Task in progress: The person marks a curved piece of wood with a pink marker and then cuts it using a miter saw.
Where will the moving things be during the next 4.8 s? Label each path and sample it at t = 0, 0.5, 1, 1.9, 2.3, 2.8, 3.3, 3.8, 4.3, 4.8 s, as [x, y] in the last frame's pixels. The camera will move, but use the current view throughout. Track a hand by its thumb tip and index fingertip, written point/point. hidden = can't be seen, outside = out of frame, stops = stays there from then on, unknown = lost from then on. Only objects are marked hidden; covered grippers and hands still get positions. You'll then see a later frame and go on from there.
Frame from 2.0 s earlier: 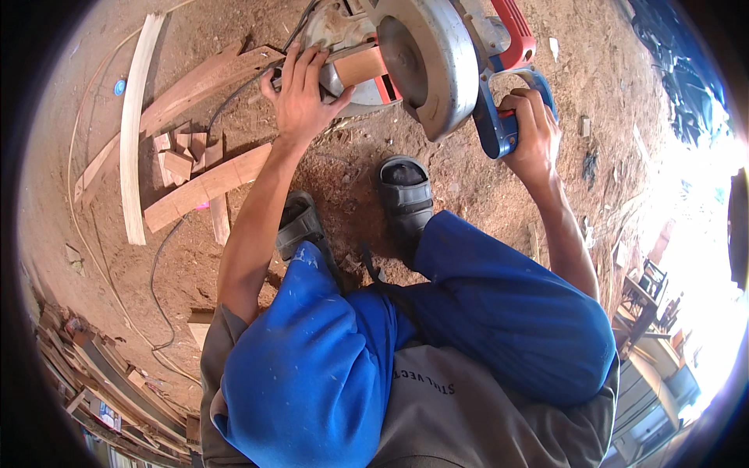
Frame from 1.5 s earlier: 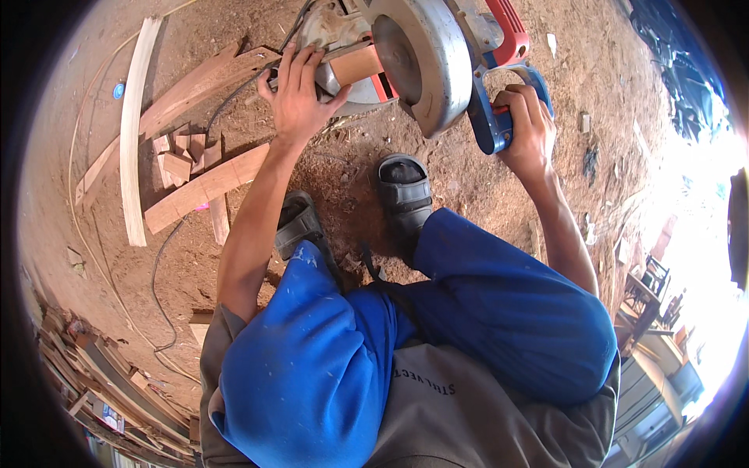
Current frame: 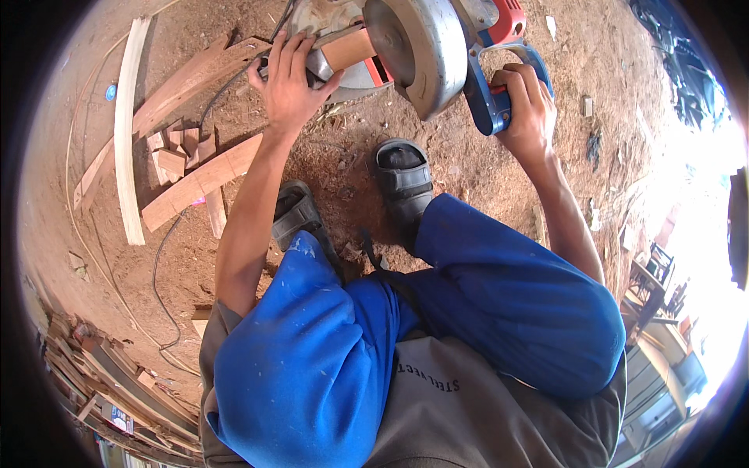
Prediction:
miter saw with blue handle: [434, 49] [433, 51] [430, 55] [430, 65] [426, 68] stops

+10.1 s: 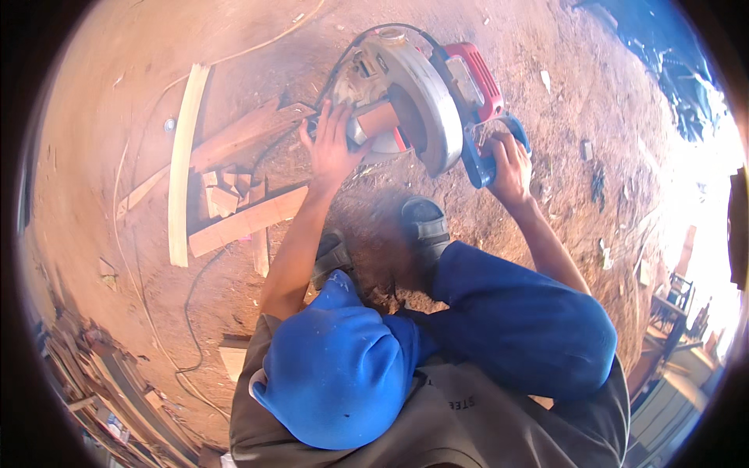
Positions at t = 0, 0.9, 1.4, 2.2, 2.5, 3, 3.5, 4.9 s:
miter saw with blue handle: [435, 108] [440, 101] [438, 103] [437, 93] [439, 87] [440, 83] [435, 73] [436, 68]
short wooden block: [377, 119] [380, 120] [381, 119] [381, 119] [381, 124] [378, 124] [385, 157] [389, 168]
left hand: [371, 138]/[352, 107] [374, 138]/[356, 104] [375, 139]/[356, 107] [375, 138]/[356, 105] [373, 142]/[365, 114] [371, 151]/[365, 133] [373, 164]/[359, 154] [396, 175]/[386, 154]
right hand: [485, 157]/[489, 145] [486, 153]/[491, 144] [489, 158]/[491, 145] [503, 168]/[497, 141] [510, 161]/[508, 134] [516, 133]/[517, 107] [514, 109]/[519, 87] [506, 91]/[504, 52]

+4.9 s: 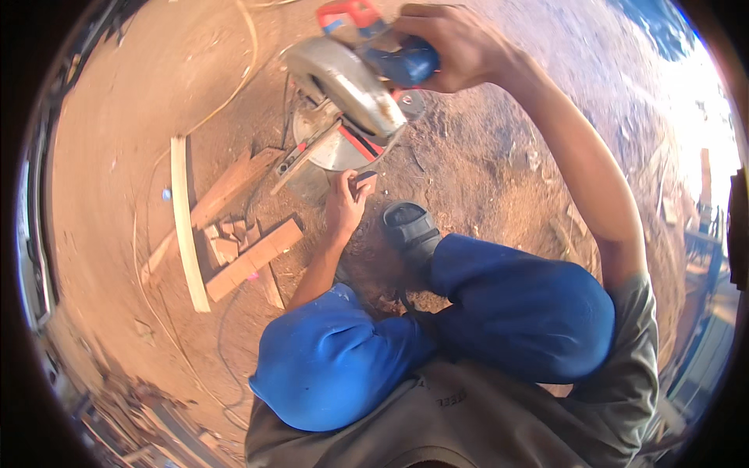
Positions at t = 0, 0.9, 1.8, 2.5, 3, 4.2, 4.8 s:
short wooden block: [365, 184] [345, 224] [347, 232] [254, 240] [208, 227] stops
curved reddish wood plank: [254, 259] [254, 259] [254, 259] [254, 259] [255, 261] [330, 187] [329, 178]
left hand: [372, 188]/[356, 172] [339, 230]/[328, 221] [341, 235]/[339, 226] [246, 244]/[240, 245] [261, 265]/[233, 259] [338, 210]/[308, 188] [310, 224]/[275, 215]
right hand: [419, 79]/[401, 43] [395, 130]/[379, 110] [393, 228]/[395, 205] [378, 236]/[365, 215] [383, 224]/[374, 211] [391, 163]/[383, 158] [394, 151]/[399, 135]

